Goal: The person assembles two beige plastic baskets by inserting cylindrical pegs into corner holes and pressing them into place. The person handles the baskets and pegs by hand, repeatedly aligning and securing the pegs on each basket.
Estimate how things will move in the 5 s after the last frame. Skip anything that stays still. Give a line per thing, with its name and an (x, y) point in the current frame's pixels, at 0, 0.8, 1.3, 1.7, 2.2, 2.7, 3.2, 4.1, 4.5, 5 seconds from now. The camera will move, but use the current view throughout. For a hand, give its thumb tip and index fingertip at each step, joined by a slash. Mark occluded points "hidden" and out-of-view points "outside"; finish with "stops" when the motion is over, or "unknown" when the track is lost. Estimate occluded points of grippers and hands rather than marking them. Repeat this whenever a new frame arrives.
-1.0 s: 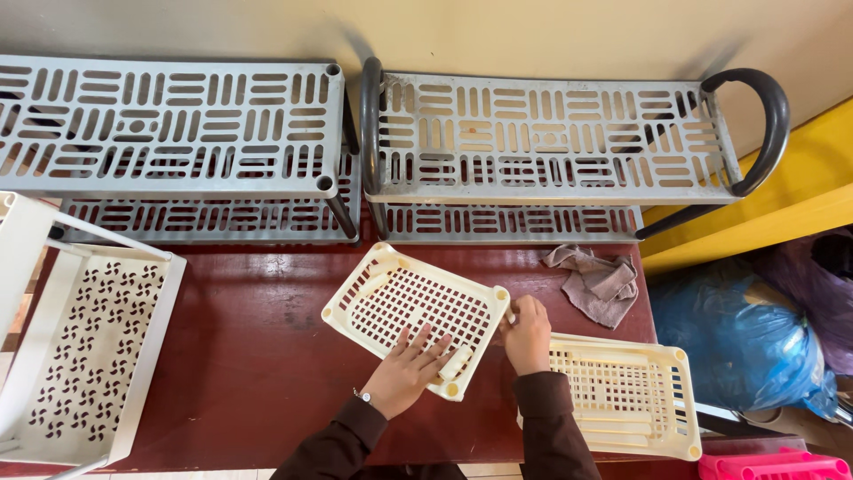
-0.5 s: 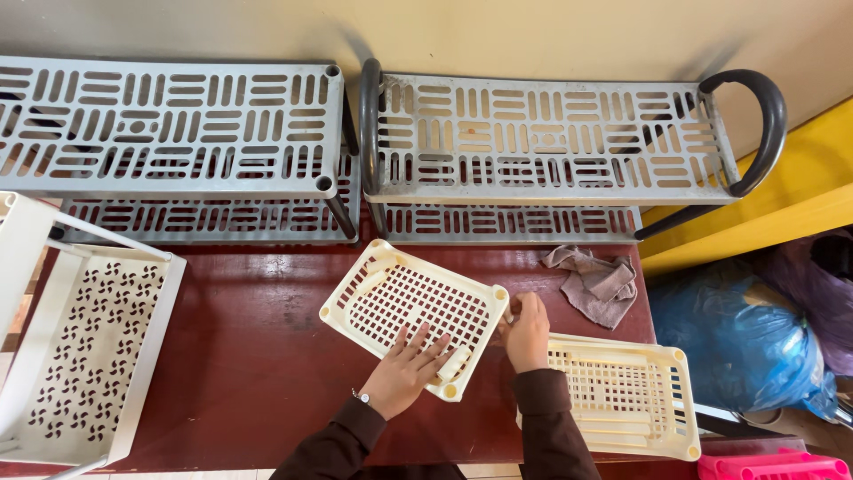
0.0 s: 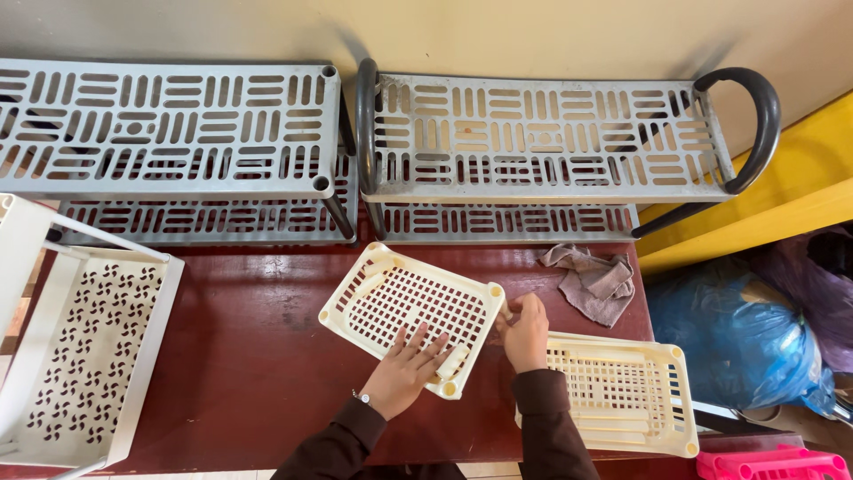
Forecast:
beige plastic basket with short pegs: (412, 317) (415, 318) (413, 314) (404, 311) (407, 303) (499, 313) (585, 379) (616, 393) stops
beige plastic basket with long rods: (610, 393) (610, 393) (610, 393) (610, 393) (610, 393) (610, 393) (610, 393) (645, 402) stops
short beige cylindrical peg: (508, 313) (511, 313) (509, 315) (535, 303) (459, 293) (539, 299) (628, 361) (653, 373) stops
left hand: (428, 370)/(448, 345) (430, 370)/(453, 347) (426, 367)/(451, 343) (429, 364)/(451, 337) (441, 362)/(458, 332) (474, 360)/(483, 323) (509, 375)/(491, 321) (546, 400)/(535, 362) (544, 395)/(534, 357) (546, 396)/(532, 349)
right hand: (499, 317)/(514, 304) (511, 318)/(516, 309) (504, 317)/(513, 303) (519, 305)/(537, 301) (493, 311)/(525, 288) (579, 330)/(594, 314) (672, 383)/(688, 377) (699, 396)/(710, 380) (696, 391)/(708, 376) (694, 408)/(704, 392)

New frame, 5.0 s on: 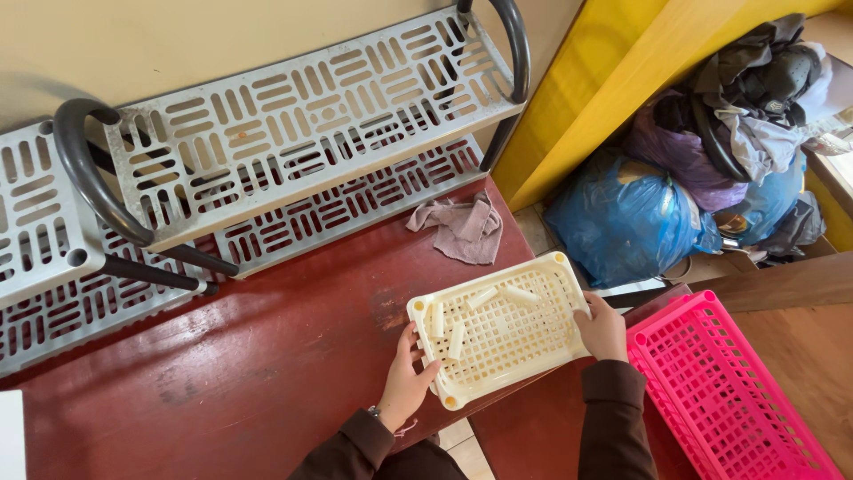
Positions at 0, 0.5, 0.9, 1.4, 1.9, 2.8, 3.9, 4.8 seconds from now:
beige plastic basket with short pegs: (503, 329) (499, 330) (497, 323) (497, 323) (491, 329) (550, 410) (624, 463) (618, 467)
beige plastic basket with long rods: (504, 335) (501, 335) (499, 329) (499, 329) (497, 335) (570, 427) outside outside
short beige cylindrical peg: (521, 295) (520, 296) (513, 290) (513, 289) (514, 295) (598, 407) (684, 472) (677, 478)
left hand: (437, 364)/(413, 324) (435, 360)/(414, 321) (431, 357)/(409, 317) (430, 348)/(404, 324) (424, 337)/(421, 315) (496, 366)/(499, 341) (579, 398)/(580, 390) (566, 418)/(554, 411)
right hand: (577, 312)/(582, 293) (572, 315)/(579, 298) (566, 308)/(568, 293) (578, 308)/(575, 295) (570, 331)/(560, 320) (614, 479)/(612, 457) outside outside

